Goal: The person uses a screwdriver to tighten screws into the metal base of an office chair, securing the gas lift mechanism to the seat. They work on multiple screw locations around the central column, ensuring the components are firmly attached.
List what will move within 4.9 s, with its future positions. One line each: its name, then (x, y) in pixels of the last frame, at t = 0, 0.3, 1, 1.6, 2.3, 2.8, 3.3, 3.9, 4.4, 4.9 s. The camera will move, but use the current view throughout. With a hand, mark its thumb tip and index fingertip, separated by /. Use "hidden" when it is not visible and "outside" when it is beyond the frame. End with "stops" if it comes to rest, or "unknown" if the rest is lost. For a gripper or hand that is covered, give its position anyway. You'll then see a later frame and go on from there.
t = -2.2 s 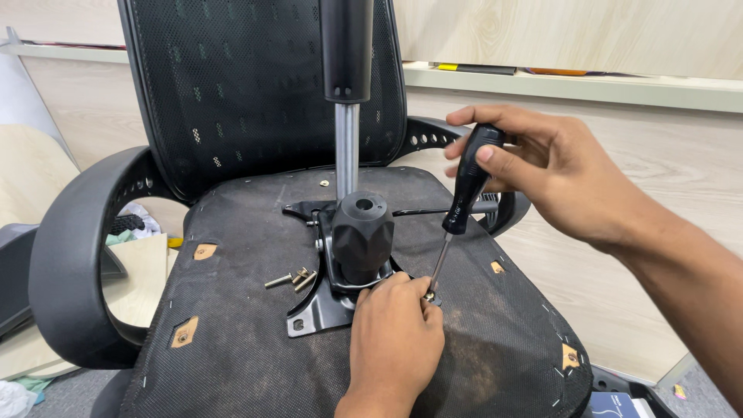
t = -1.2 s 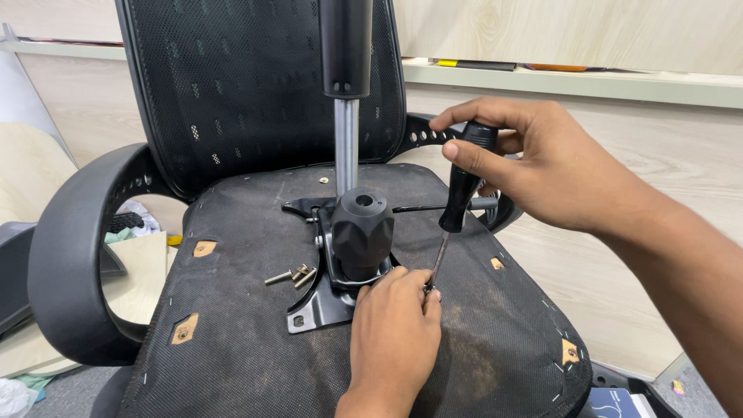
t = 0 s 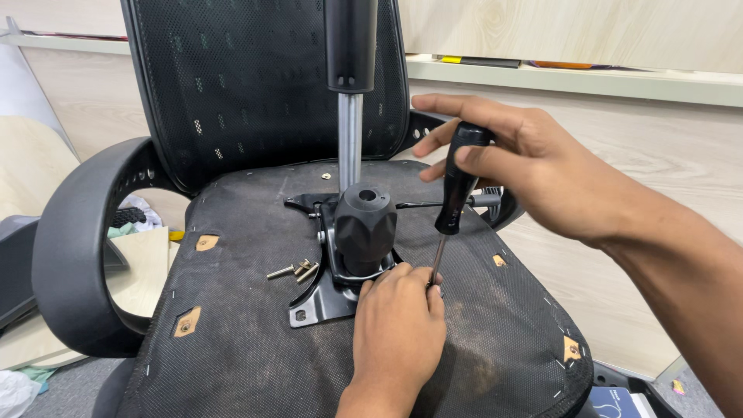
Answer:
left hand: (435, 288)/(433, 277) (434, 290)/(432, 278) (433, 291)/(431, 280) (435, 288)/(432, 278) (435, 290)/(431, 282) (431, 296)/(429, 280) stops
right hand: (449, 154)/(410, 103) (448, 147)/(424, 106) (467, 148)/(447, 159) (463, 158)/(427, 119) (439, 179)/(428, 146) (441, 176)/(424, 146) (445, 164)/(430, 152) (424, 160)/(408, 143) (419, 158)/(404, 130) (433, 154)/(408, 125)

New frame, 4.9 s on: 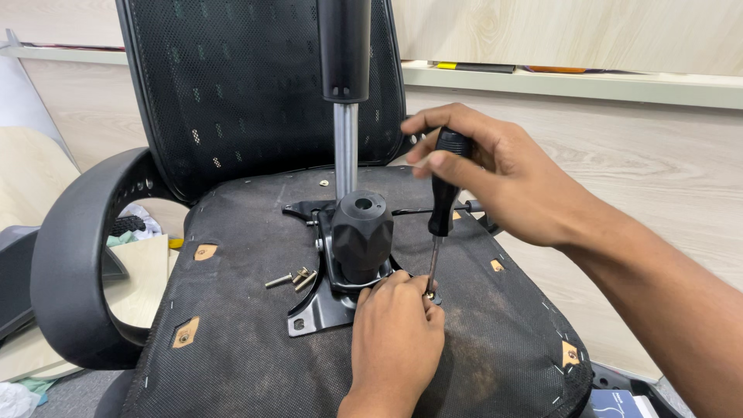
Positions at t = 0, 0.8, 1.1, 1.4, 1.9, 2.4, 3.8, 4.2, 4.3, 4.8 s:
black-handled screwdriver: (441, 212) (448, 213) (449, 212) (452, 212) (452, 209) (468, 189) (450, 277) stops
left hand: (429, 305)/(423, 288) (429, 303)/(428, 285) (428, 304)/(424, 280) (429, 301)/(426, 279) (431, 304)/(427, 294) (407, 299)/(406, 279) (321, 297)/(293, 258) (317, 297)/(306, 257) stops
right hand: (429, 159)/(404, 130) (438, 166)/(425, 143) (440, 157)/(413, 117) (443, 162)/(433, 145) (447, 153)/(429, 125) (478, 133)/(480, 94) (397, 228)/(398, 215) (399, 225)/(401, 220) stops

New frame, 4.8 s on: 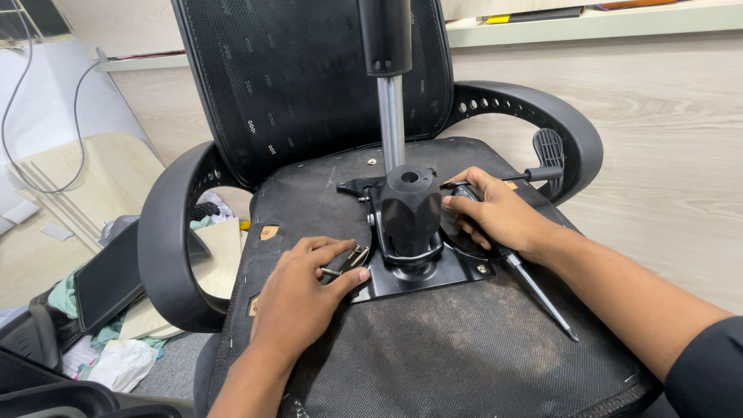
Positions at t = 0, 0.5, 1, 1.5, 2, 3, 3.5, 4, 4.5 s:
brass screw: (331, 272) (331, 272) (335, 270) (340, 270) (345, 271) (320, 253) (307, 220) (311, 190) (336, 184)
left hand: (368, 272)/(354, 240) (327, 254)/(334, 242) (327, 277)/(335, 255) (330, 277)/(342, 261) (345, 273)/(348, 263) (323, 255)/(323, 240) (312, 215)/(310, 208) (314, 187)/(313, 181) (336, 178)/(334, 174)

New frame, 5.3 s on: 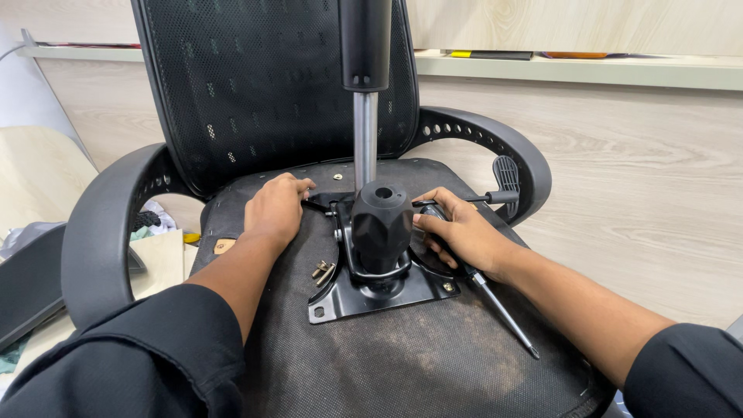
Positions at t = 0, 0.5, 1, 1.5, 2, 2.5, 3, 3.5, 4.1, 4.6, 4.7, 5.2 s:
black-handled screwdriver: (472, 272) (468, 271) (472, 268) (477, 268) (477, 269) (487, 259) (486, 218) (429, 140) (421, 134) (411, 128) (413, 122) (311, 97)
left hand: (295, 198)/(312, 189) (306, 191)/(311, 188) (301, 194)/(306, 187) (302, 193)/(306, 186) (302, 195)/(307, 184) (296, 197)/(292, 174) (289, 204)/(293, 199) (294, 207)/(298, 196) stops
right hand: (417, 218)/(414, 212) (405, 219)/(411, 216) (410, 220)/(406, 217) (415, 219)/(409, 219) (414, 219)/(407, 218) (411, 227)/(406, 205) (421, 187)/(421, 195) (399, 98)/(411, 103) (344, 98)/(340, 59) (399, 86)/(414, 37) (406, 78)/(420, 24) (289, 61)/outside

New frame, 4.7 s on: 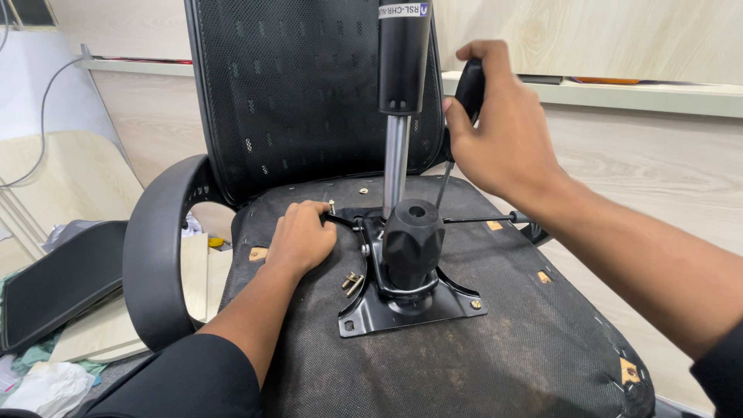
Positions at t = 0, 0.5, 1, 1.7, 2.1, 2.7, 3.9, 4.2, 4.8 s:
black-handled screwdriver: (454, 145) (365, 121) (325, 146) (319, 150) (321, 160) (330, 148) (327, 141) (321, 138) (321, 141)
right hand: (450, 103)/(467, 53) (346, 86)/(349, 2) (301, 125)/(301, 58) (296, 131)/(298, 84) (298, 144)/(296, 97) (327, 119)/(333, 58) (319, 112)/(322, 51) (311, 116)/(313, 67) (310, 117)/(305, 82)

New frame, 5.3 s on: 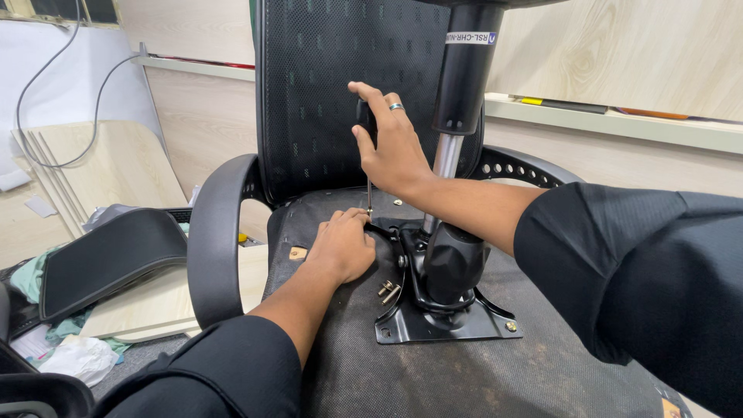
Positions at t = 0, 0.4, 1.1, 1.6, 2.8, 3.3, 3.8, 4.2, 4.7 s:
right hand: (362, 132)/(357, 86) (357, 123)/(350, 89) (350, 124)/(339, 95) (339, 135)/(331, 104) (340, 144)/(332, 117) (348, 134)/(342, 111) (354, 136)/(344, 103) (355, 131)/(343, 91) (356, 130)/(348, 100)

